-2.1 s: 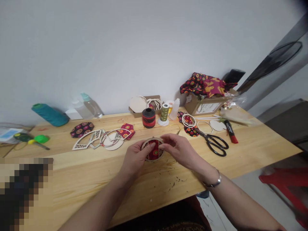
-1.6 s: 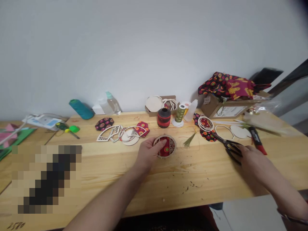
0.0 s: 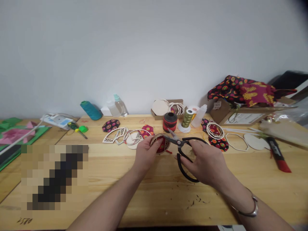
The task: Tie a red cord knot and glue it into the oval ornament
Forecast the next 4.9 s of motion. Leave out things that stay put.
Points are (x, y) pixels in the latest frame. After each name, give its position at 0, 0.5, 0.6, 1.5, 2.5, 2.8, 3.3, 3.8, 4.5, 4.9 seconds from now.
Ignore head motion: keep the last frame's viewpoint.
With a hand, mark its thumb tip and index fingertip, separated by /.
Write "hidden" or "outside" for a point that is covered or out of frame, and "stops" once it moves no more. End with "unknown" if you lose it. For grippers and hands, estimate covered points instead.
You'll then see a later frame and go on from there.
large black scissors: (185, 150) (186, 151) (185, 151) (186, 151) (188, 151) (187, 153) (188, 149) (185, 151) (186, 147) (222, 160)
right hand: (182, 153)/(187, 146) (182, 154)/(187, 146) (182, 154)/(187, 146) (183, 155)/(188, 147) (184, 155)/(190, 149) (182, 157)/(188, 154) (184, 153)/(192, 146) (181, 153)/(187, 149) (182, 151)/(188, 145) (218, 161)/(224, 155)

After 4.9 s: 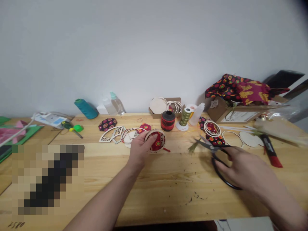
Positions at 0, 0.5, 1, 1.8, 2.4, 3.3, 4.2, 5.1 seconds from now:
round wooden ornament with red patterned fabric: (155, 141) (161, 144) (165, 147) (168, 147) (168, 148) (171, 139) (170, 148) (173, 153)
large black scissors: (219, 157) (243, 163) stops
left hand: (157, 135)/(158, 132) (162, 136)/(162, 136) (166, 142)/(168, 137) (168, 144)/(167, 136) (168, 145)/(167, 140) (163, 138)/(169, 137) (169, 144)/(172, 141) (176, 156)/(177, 145)
right hand: (216, 158)/(221, 152) (236, 155)/(244, 162) (173, 148)/(171, 140) (177, 147)/(172, 143) (177, 148)/(174, 146) (182, 148)/(177, 143) (173, 167)/(172, 136) (179, 167)/(170, 140)

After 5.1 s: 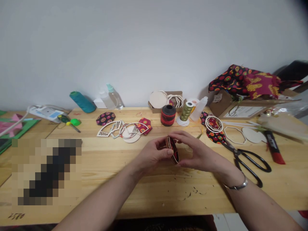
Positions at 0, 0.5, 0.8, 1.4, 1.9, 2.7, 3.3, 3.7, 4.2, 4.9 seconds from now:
round wooden ornament with red patterned fabric: (172, 150) (172, 150) (172, 151) (174, 160) (175, 176) (175, 142) (173, 142) (173, 142) (174, 146) (175, 147)
left hand: (175, 152)/(177, 141) (174, 151)/(177, 141) (174, 150)/(177, 142) (178, 166)/(181, 152) (179, 191)/(185, 173) (173, 146)/(175, 136) (168, 142)/(172, 135) (167, 140)/(171, 133) (171, 147)/(177, 142) (171, 147)/(177, 144)
right hand: (178, 164)/(169, 135) (178, 165)/(168, 136) (177, 166)/(168, 137) (181, 163)/(171, 137) (180, 170)/(175, 168) (182, 136)/(182, 135) (180, 138)/(180, 137) (180, 139)/(176, 134) (180, 142)/(177, 139) (182, 141)/(178, 142)

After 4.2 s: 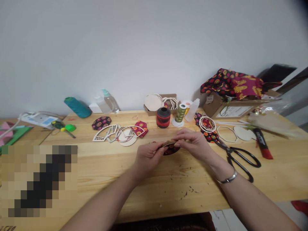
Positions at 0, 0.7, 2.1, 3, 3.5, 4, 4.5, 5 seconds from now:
round wooden ornament with red patterned fabric: (169, 148) (170, 148) (171, 142) (177, 179) (169, 158) (171, 144) (169, 141) (168, 139)
left hand: (166, 148)/(172, 143) (166, 149)/(172, 146) (163, 144)/(167, 139) (173, 170)/(176, 169) (170, 151)/(177, 156) (166, 147)/(167, 136) (163, 144)/(167, 139) (161, 141)/(165, 136)
right hand: (174, 143)/(172, 140) (176, 142)/(172, 144) (180, 139)/(179, 137) (179, 169)/(166, 157) (175, 150)/(172, 149) (174, 141)/(172, 140) (174, 140)/(173, 138) (177, 137)/(174, 132)

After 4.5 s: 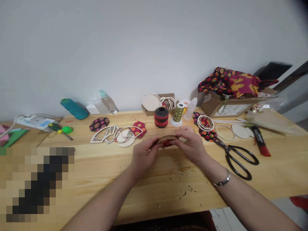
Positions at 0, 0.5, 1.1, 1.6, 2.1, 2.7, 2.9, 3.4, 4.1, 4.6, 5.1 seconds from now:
round wooden ornament with red patterned fabric: (167, 141) (166, 139) (166, 141) (168, 150) (169, 162) stops
short red cord loop: (153, 144) (153, 144) hidden hidden (161, 146) (150, 127) stops
left hand: (161, 144)/(165, 139) (159, 142)/(163, 136) (158, 143)/(160, 135) (163, 149)/(166, 141) (165, 157)/(165, 147) (173, 176)/(169, 137) (174, 175)/(166, 137) (171, 172)/(171, 151) (172, 173)/(170, 150) (173, 173)/(171, 154) (162, 157)/(162, 143)
right hand: (172, 139)/(171, 138) (175, 137)/(172, 132) (176, 138)/(172, 135) (172, 144)/(169, 143) (172, 153)/(171, 155) (172, 153)/(171, 154) (171, 152)/(171, 153) (171, 151)/(171, 152) (177, 137)/(174, 138) (177, 164)/(170, 148) (177, 164)/(169, 149)

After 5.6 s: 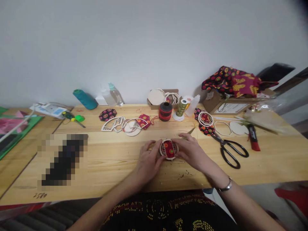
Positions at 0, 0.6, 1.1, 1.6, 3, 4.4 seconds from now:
short red cord loop: (154, 121) (154, 121) (154, 121) (154, 121) (173, 145) (162, 148)
left hand: (163, 154)/(162, 140) (164, 154)/(162, 139) (162, 155)/(162, 139) (157, 152)/(160, 139) (174, 150)/(174, 153) (162, 147)/(164, 149)
right hand: (177, 151)/(170, 140) (176, 151)/(170, 140) (177, 152)/(170, 141) (192, 136)/(191, 137) (173, 145)/(171, 145) (182, 144)/(178, 143)

